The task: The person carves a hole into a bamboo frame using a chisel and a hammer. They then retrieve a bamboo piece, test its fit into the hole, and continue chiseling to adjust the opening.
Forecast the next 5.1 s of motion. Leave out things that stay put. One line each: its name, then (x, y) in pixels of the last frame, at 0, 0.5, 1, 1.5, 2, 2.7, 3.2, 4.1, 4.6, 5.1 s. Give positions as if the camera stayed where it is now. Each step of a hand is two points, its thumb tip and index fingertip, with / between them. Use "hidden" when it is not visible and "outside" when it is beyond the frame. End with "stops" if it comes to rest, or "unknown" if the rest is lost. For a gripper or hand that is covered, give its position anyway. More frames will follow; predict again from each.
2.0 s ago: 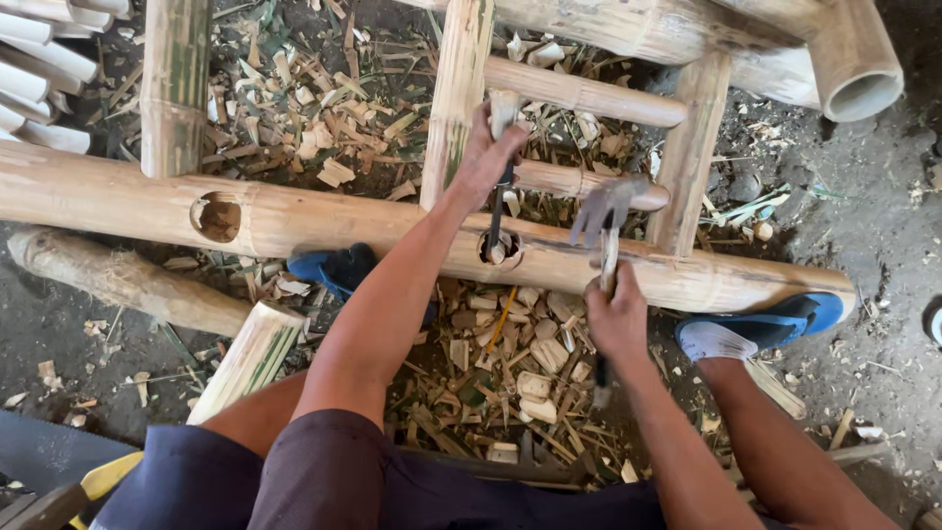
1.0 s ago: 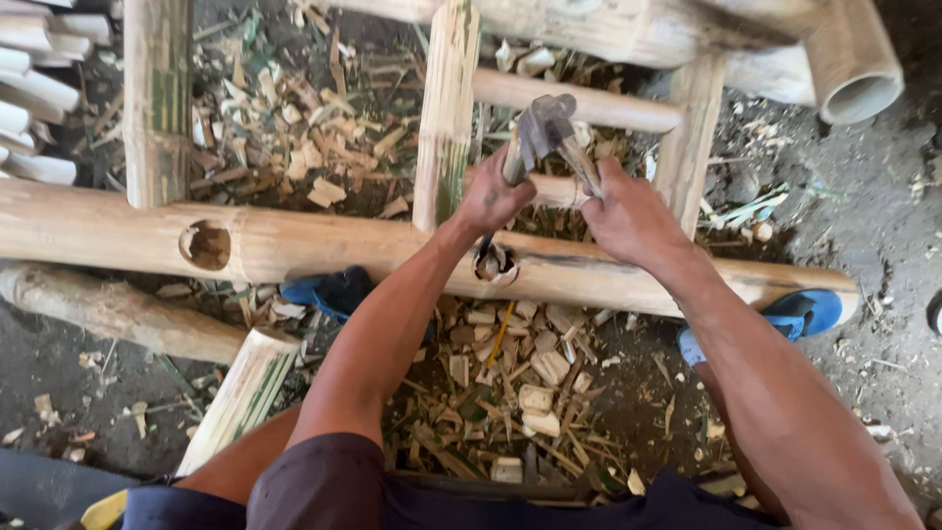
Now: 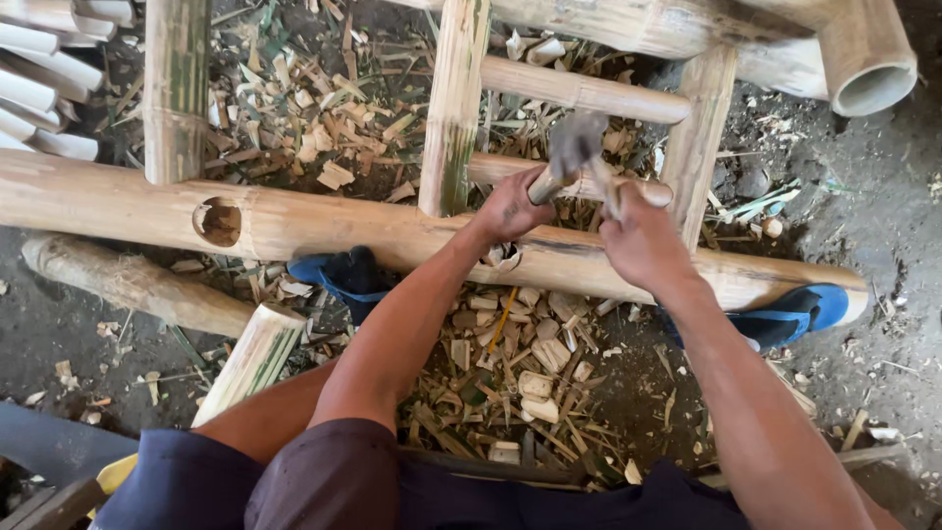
wooden-handled chisel: (530, 199) (510, 198) (526, 188) (511, 198) (503, 199) (521, 217) (505, 204) (492, 216) (507, 240) (486, 208)
claw hammer: (608, 199) (589, 253) (658, 252) (593, 197) (583, 203) (596, 247) (646, 246) (575, 225) (572, 276) (616, 267)
left hand: (550, 210)/(552, 184) (541, 224)/(533, 180) (554, 195)/(552, 142) (538, 205)/(541, 159) (528, 198)/(525, 158) (553, 227)/(540, 174) (531, 207)/(523, 169) (516, 218)/(511, 185) (535, 226)/(521, 188) (513, 199)/(494, 172)
right hand: (610, 222)/(614, 212) (589, 270)/(596, 257) (643, 259)/(641, 255) (609, 222)/(616, 200) (585, 222)/(603, 197) (590, 241)/(602, 223) (637, 256)/(639, 248) (582, 244)/(593, 221) (571, 286)/(583, 268) (608, 282)/(613, 272)

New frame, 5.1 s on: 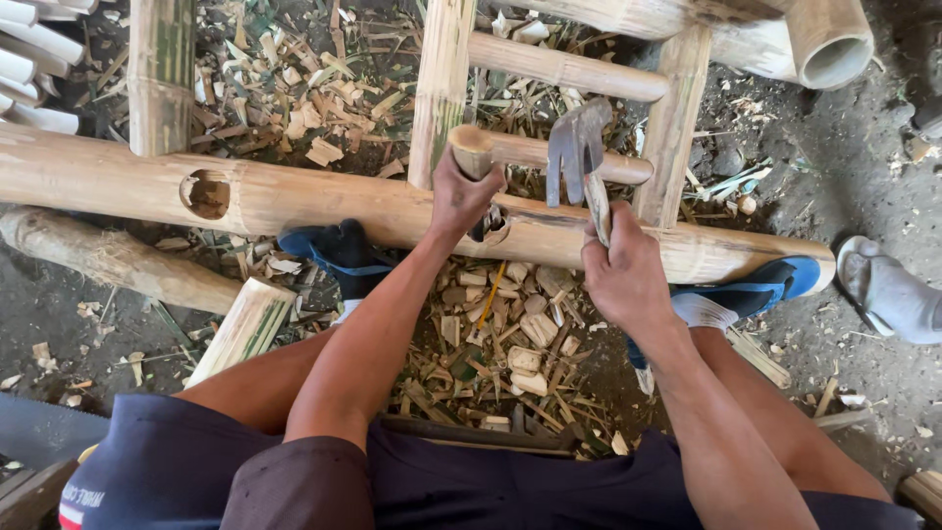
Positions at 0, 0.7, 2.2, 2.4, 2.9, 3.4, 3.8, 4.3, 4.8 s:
wooden-handled chisel: (474, 174) (457, 193) (473, 184) (475, 170) (447, 192) (450, 197) (482, 208) (483, 209) (485, 217)
claw hammer: (601, 221) (536, 164) (549, 224) (578, 225) (587, 241) (590, 188) (551, 181) (551, 198) (550, 226)
left hand: (500, 163)/(481, 139) (484, 180)/(464, 162) (497, 179)/(480, 155) (506, 169)/(490, 148) (465, 165)/(444, 151) (478, 173)/(457, 159) (517, 205)/(503, 193) (514, 207)/(502, 192) (516, 206)/(482, 184)
right hand: (593, 236)/(598, 226) (549, 196)/(558, 185) (555, 246)/(559, 230) (571, 242)/(575, 232) (580, 257)/(582, 250) (581, 204)/(584, 196) (573, 207)/(578, 195) (569, 221)/(579, 198) (552, 246)/(558, 234)

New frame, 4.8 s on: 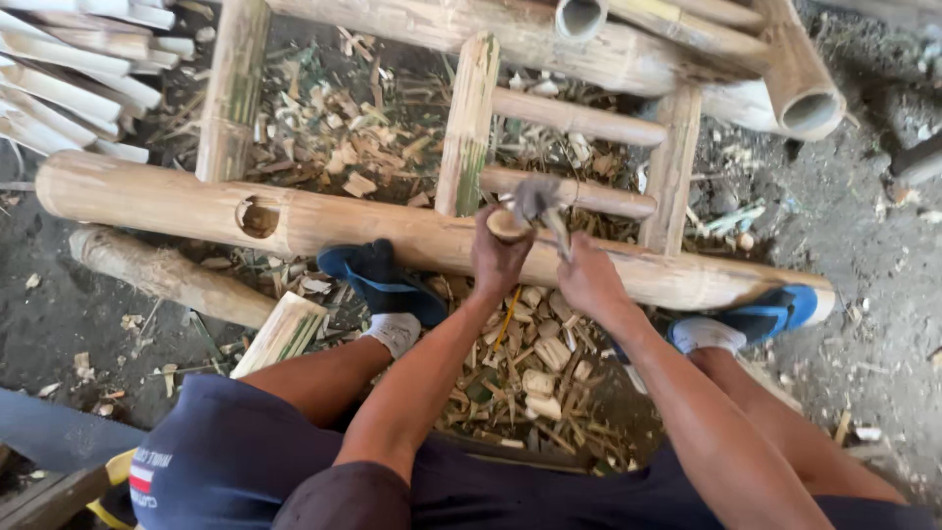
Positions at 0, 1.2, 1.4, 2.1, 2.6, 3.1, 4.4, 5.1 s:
wooden-handled chisel: (505, 236) (495, 223) (481, 212) (488, 195) (519, 174) (510, 168) (535, 181) (539, 185)
claw hammer: (564, 246) (588, 321) (594, 320) (593, 335) (616, 297) (646, 141) (642, 116) (635, 101)
left hand: (533, 226)/(502, 206) (518, 217)/(504, 198) (504, 198)/(462, 179) (483, 151)/(466, 154) (539, 161)/(520, 138) (533, 144)/(510, 140) (557, 169)/(535, 150) (561, 180)/(542, 161)
right hand: (565, 264)/(571, 254) (581, 318)/(577, 312) (579, 318)/(579, 311) (576, 318)/(580, 312) (601, 290)/(599, 282) (636, 149)/(637, 145) (633, 110)/(634, 89) (650, 125)/(654, 113)

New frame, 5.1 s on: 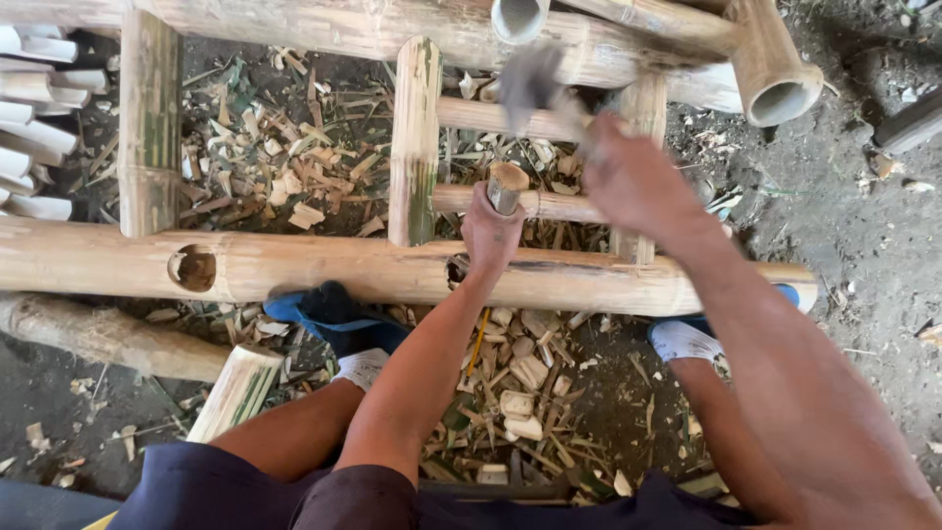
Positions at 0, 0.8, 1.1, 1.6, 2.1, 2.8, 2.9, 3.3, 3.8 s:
wooden-handled chisel: (497, 209) (465, 219) (470, 218) (481, 230) (487, 233) (471, 231) (454, 233) (477, 227) (487, 246)
claw hammer: (581, 130) (606, 273) (615, 271) (581, 190) (553, 214) (557, 268) (572, 290) (599, 301) (591, 249)
left hand: (521, 203)/(498, 182) (487, 205)/(467, 183) (494, 202)/(481, 190) (501, 216)/(493, 198) (517, 230)/(510, 222) (494, 242)/(480, 217) (483, 216)/(464, 195) (509, 214)/(493, 194) (511, 242)/(506, 227)
right hand: (599, 157)/(604, 140) (598, 281)/(599, 277) (607, 279)/(606, 275) (581, 218)/(582, 188) (577, 243)/(570, 231) (560, 304)/(570, 284) (571, 305)/(577, 291) (596, 315)/(596, 306) (587, 278)/(593, 262)

